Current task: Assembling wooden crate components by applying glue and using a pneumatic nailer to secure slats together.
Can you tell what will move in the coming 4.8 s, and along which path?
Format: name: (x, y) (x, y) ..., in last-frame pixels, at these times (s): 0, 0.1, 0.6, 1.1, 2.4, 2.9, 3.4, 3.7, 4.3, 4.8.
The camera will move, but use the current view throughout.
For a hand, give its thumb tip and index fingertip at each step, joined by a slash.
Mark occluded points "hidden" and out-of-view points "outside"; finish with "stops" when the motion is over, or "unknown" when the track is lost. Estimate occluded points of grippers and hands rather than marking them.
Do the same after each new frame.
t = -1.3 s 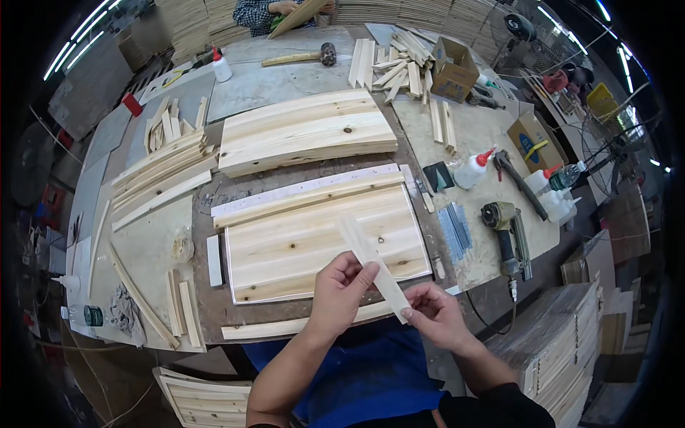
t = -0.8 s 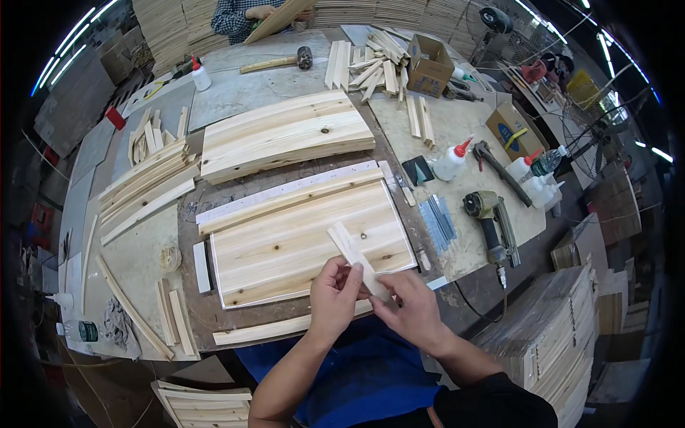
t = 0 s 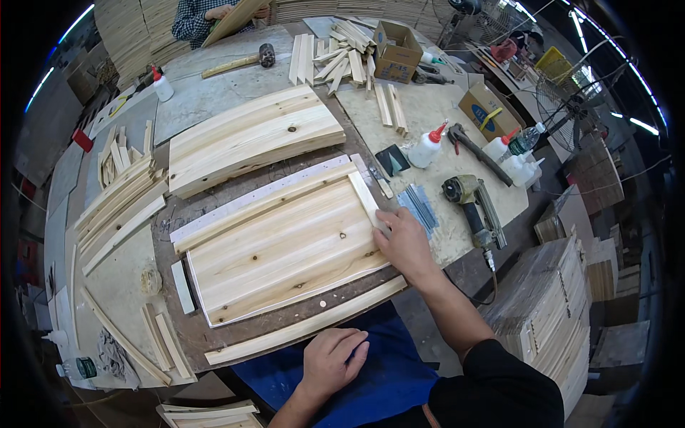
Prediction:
short wooden slat: (159, 336) (159, 336) (159, 336) (159, 336) (213, 342) (240, 334) (241, 332) (239, 336) (209, 307) (197, 280)
long wooden slat: (310, 324) (310, 324) (325, 316) (303, 327) stops
left hand: (364, 343)/(366, 335) (360, 344)/(361, 336) (314, 339)/(308, 324) (198, 315)/(183, 305) (209, 345)/(209, 343) (236, 342)/(231, 326) (254, 331)/(224, 319) (231, 334)/(211, 323) (226, 331)/(210, 317) (207, 290)/(194, 283)
right hand: (376, 229)/(379, 213) (377, 229)/(379, 214) (411, 251)/(410, 237) (400, 293)/(392, 283) (290, 370)/(278, 361) (272, 367)/(264, 368) (273, 366)/(265, 362) (279, 359)/(270, 357) (299, 328)/(288, 314) (339, 345)/(329, 333)

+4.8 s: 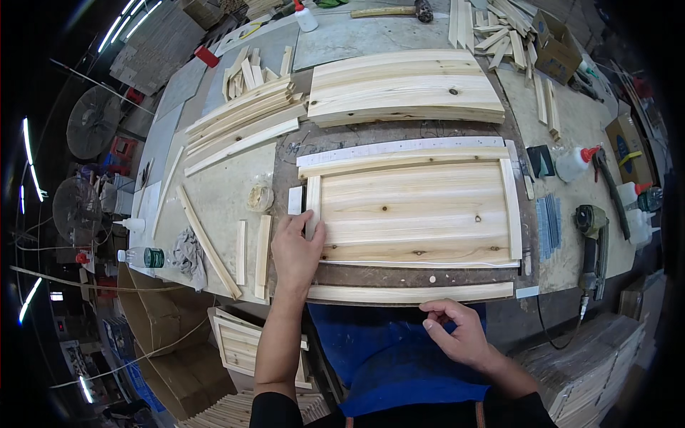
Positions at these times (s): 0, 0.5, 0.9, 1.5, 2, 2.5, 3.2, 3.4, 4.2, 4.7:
long wooden slat: (405, 294) (405, 296) (415, 287) (419, 265) (410, 266) (428, 266) (421, 266) (424, 263) (420, 270) (420, 270)
left hand: (319, 224)/(307, 212) (388, 309)/(387, 292) (377, 299)/(380, 288) (379, 271)/(384, 260) (413, 279)/(420, 264) (406, 274)/(415, 261) (407, 276)/(416, 264) (416, 275)/(425, 261) (465, 261)/(476, 241) (488, 213)/(492, 190)
right hand: (425, 326)/(423, 310) (505, 304)/(513, 289) (506, 294)/(513, 282) (512, 276)/(516, 267) (525, 276)/(527, 266) (547, 277)/(554, 267) (507, 280)/(512, 260) (541, 272)/(551, 252) (573, 250)/(601, 233) (569, 251)/(599, 235)

